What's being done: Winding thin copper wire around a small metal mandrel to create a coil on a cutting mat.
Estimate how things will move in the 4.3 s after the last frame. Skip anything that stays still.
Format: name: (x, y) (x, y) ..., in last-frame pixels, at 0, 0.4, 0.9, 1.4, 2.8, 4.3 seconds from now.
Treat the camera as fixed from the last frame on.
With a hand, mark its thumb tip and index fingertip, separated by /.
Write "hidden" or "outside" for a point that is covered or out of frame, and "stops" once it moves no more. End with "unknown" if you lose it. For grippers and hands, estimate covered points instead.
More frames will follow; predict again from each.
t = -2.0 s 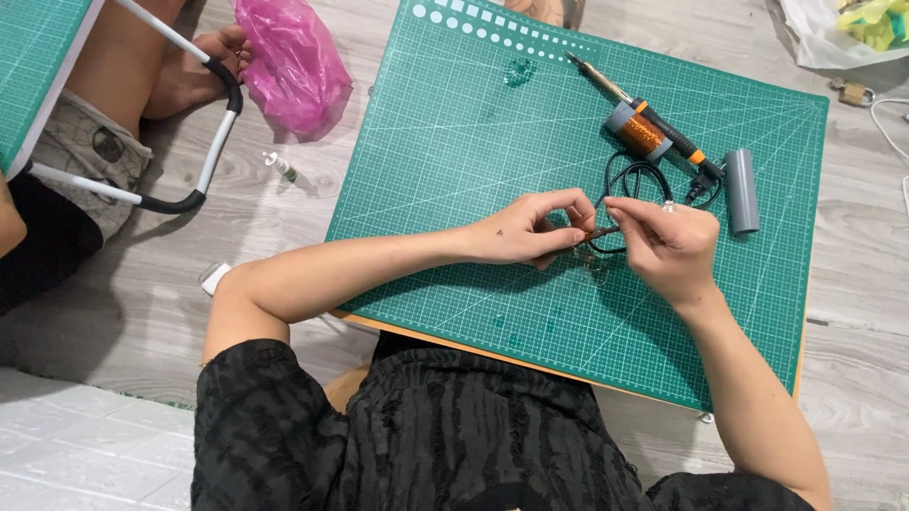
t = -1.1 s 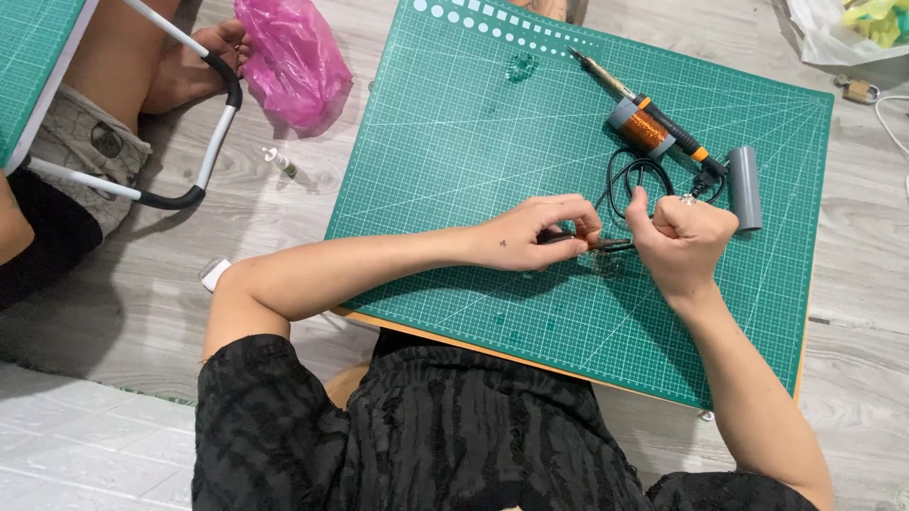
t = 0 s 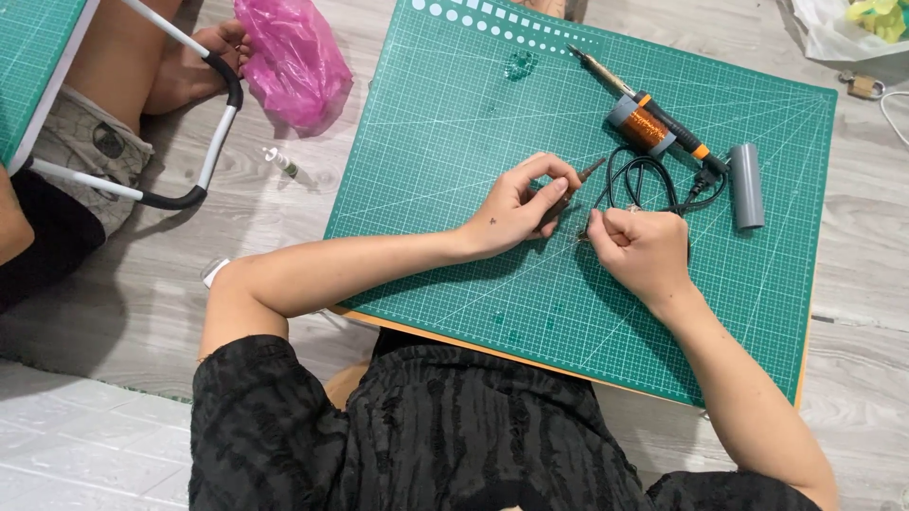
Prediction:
brown-handled screwdriver (mandrel): (560, 197) (542, 178) (553, 187) (557, 191) (564, 243) (563, 238)
thin copper wire: (579, 213) (570, 200) (563, 215) (579, 203) (586, 246) (584, 240)
left hand: (560, 175)/(579, 183) (533, 152)/(555, 155) (546, 164)/(567, 167) (566, 185)/(573, 172) (561, 242)/(585, 233) (561, 239)/(578, 213)
right hand: (598, 213)/(632, 251) (601, 212)/(578, 193) (584, 229)/(563, 218) (604, 208)/(586, 200) (604, 210)/(622, 213) (590, 215)/(597, 214)

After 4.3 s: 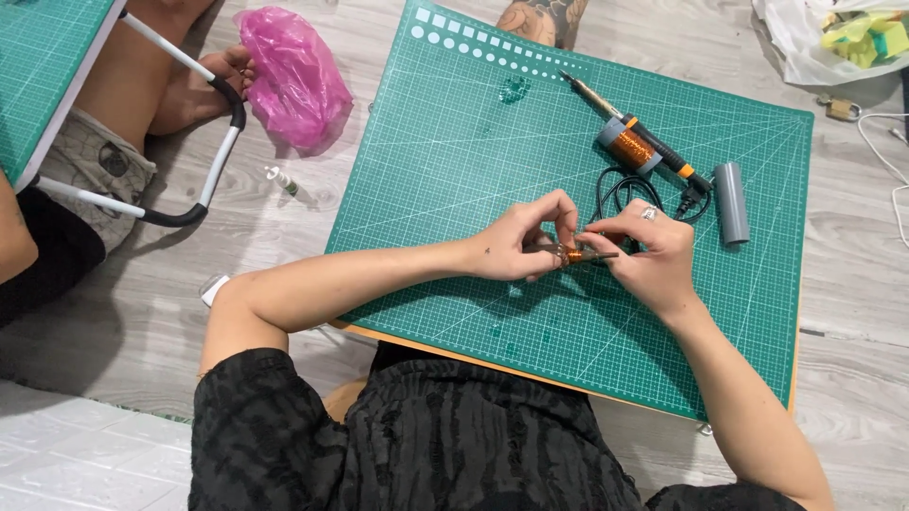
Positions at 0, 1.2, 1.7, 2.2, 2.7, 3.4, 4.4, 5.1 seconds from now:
brown-handled screwdriver (mandrel): (557, 253) (558, 261) (556, 230) (550, 215) (560, 247) (544, 212) (548, 230) (532, 177)
thin copper wire: (577, 254) (577, 264) (577, 223) (573, 198) (578, 245) (564, 205) (568, 227) (548, 163)
left hand: (554, 253)/(571, 228) (556, 265)/(579, 249) (560, 223)/(576, 218) (549, 204)/(568, 202) (559, 245)/(579, 236) (560, 212)/(559, 201) (565, 236)/(566, 221) (544, 179)/(536, 169)
right hand: (582, 230)/(589, 230) (600, 217)/(605, 223) (604, 213)/(603, 218) (590, 223)/(582, 225) (590, 240)/(589, 224) (597, 223)/(583, 220) (596, 223)/(598, 198) (677, 183)/(689, 181)

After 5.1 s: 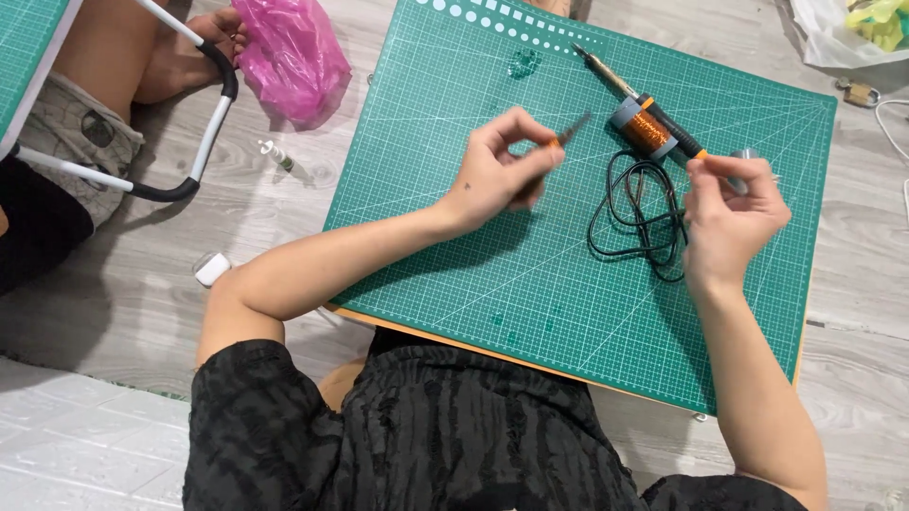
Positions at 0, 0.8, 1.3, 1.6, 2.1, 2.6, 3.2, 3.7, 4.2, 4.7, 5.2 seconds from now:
brown-handled screwdriver (mandrel): (543, 158) (544, 168) (551, 205) (554, 208) (555, 182) (539, 159) (539, 143) (559, 200) (559, 263) (568, 265) (570, 250)
thin copper wire: (560, 142) (562, 161) (573, 204) (574, 206) (578, 177) (569, 192) (575, 177) (584, 193) (582, 270) (590, 271) (594, 255)
left hand: (555, 160)/(547, 148) (560, 176)/(550, 162) (571, 212)/(574, 196) (575, 217)/(578, 197) (575, 184)/(571, 172) (562, 156)/(558, 145) (552, 131)/(546, 124) (572, 200)/(569, 190) (568, 290)/(582, 269) (576, 282)/(597, 238) (584, 269)/(592, 249)
right hand: (695, 167)/(709, 165) (702, 189)/(718, 180) (585, 208)/(596, 208) (575, 214)/(588, 223) (599, 213)/(595, 218) (580, 257)/(579, 256) (611, 226)/(602, 222) (615, 208)/(606, 204) (608, 208)/(601, 205) (627, 196)/(615, 188) (651, 188)/(644, 181)

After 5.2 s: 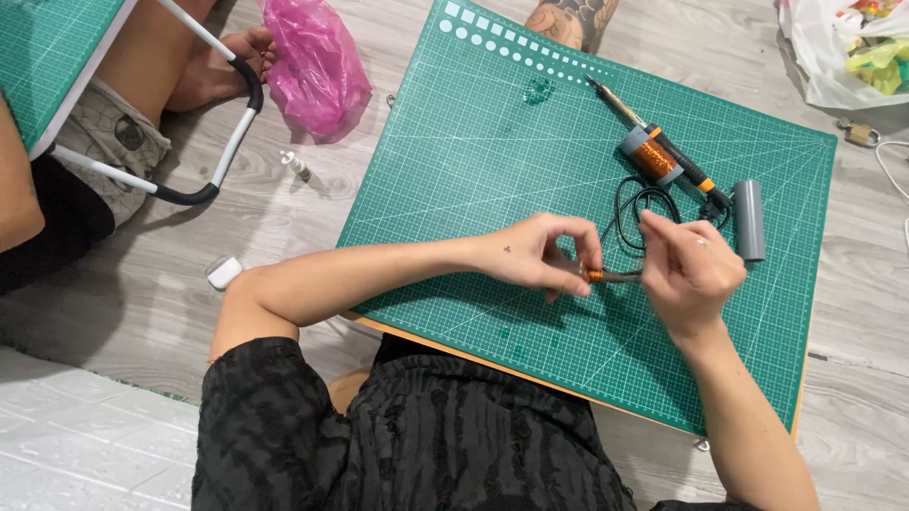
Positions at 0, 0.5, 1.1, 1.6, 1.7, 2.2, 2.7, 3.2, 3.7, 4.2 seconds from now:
brown-handled screwdriver (mandrel): (574, 270) (563, 198) (570, 273) (567, 276) (566, 275) (559, 219) (567, 231) (564, 275) stops
thin copper wire: (596, 275) (588, 191) (592, 272) (585, 282) (584, 280) (582, 218) (588, 233) (581, 281) stops
left hand: (586, 289)/(595, 270) (581, 201)/(586, 196) (581, 280)/(590, 239) (576, 299)/(583, 278) (576, 298)/(584, 276) (581, 226)/(579, 217) (584, 244)/(591, 210) (569, 299)/(583, 257) (572, 295)/(579, 274) (571, 293)/(575, 275)
right hand: (653, 214)/(645, 207) (634, 223)/(622, 219) (598, 249)/(596, 245) (597, 244)/(617, 253) (599, 244)/(620, 255) (600, 240)/(598, 243) (603, 238)/(600, 243) (589, 249)/(604, 252) (594, 250)/(613, 259) (592, 252)/(612, 260)

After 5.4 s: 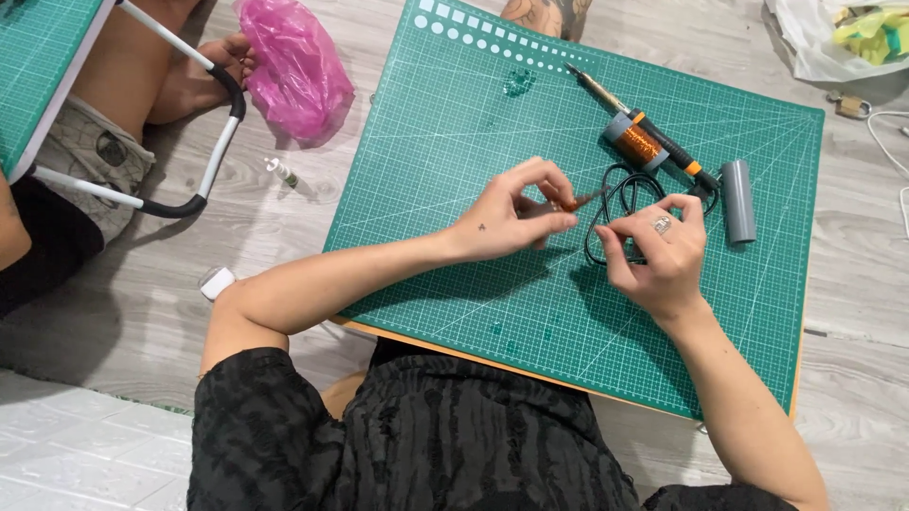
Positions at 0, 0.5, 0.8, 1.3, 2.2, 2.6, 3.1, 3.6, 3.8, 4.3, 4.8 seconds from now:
brown-handled screwdriver (mandrel): (550, 210) (552, 204) (553, 240) (548, 275) (548, 215) (549, 209) (550, 216) (547, 222) (549, 229) stops
thin copper wire: (571, 206) (572, 199) (577, 242) (565, 282) (570, 214) (572, 205) (569, 214) (566, 219) (571, 226) stops
left hand: (570, 216)/(571, 202) (569, 226)/(567, 177) (567, 266)/(580, 217) (554, 300)/(569, 259) (569, 231)/(571, 210) (571, 222)/(571, 198) (576, 227)/(573, 211) (571, 238)/(571, 212) (570, 242)/(574, 219) stops
right hand: (598, 220)/(607, 229) (592, 226)/(596, 237) (593, 227)/(593, 235) (582, 244)/(596, 246) (596, 223)/(596, 224) (587, 233)/(580, 233) (590, 231)/(579, 234) (585, 232)/(576, 233) (585, 234)/(584, 240) stops

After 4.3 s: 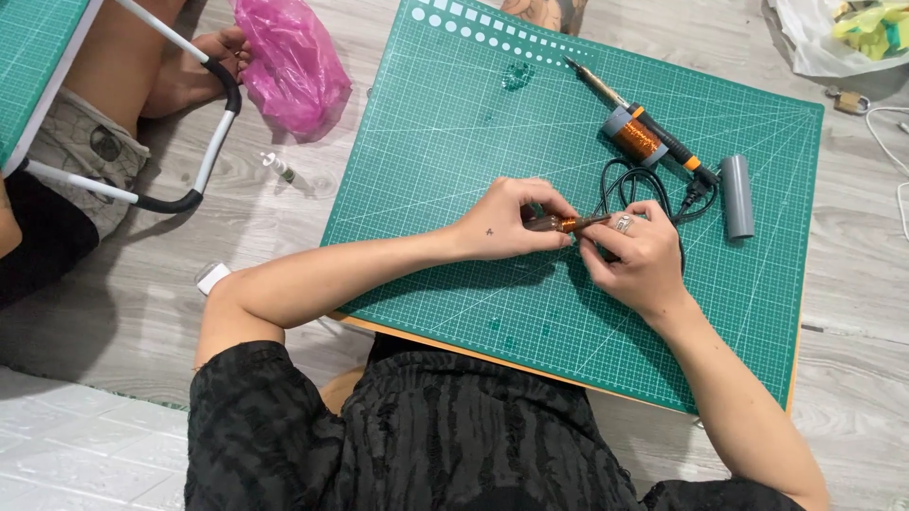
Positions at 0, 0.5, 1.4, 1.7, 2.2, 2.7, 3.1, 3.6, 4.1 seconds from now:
brown-handled screwdriver (mandrel): (550, 223) (548, 225) (546, 211) (542, 207) (542, 208) (539, 213) (538, 213) (533, 206) (526, 188)
thin copper wire: (570, 224) (568, 226) (570, 206) (578, 210) (583, 211) (582, 222) (580, 222) (595, 218) (596, 196)
left hand: (566, 238)/(570, 218) (563, 234)/(573, 219) (560, 204)/(565, 209) (557, 194)/(560, 201) (556, 197)/(558, 204) (554, 192)/(557, 201) (555, 189)/(557, 201) (548, 174)/(554, 186) (536, 154)/(544, 164)
right hand: (588, 228)/(589, 239) (585, 230)/(587, 237) (583, 226)/(574, 210) (596, 214)/(590, 203) (596, 206)/(601, 203) (597, 217)/(589, 224) (586, 224)/(579, 225) (585, 221)/(590, 202) (602, 202)/(600, 199)

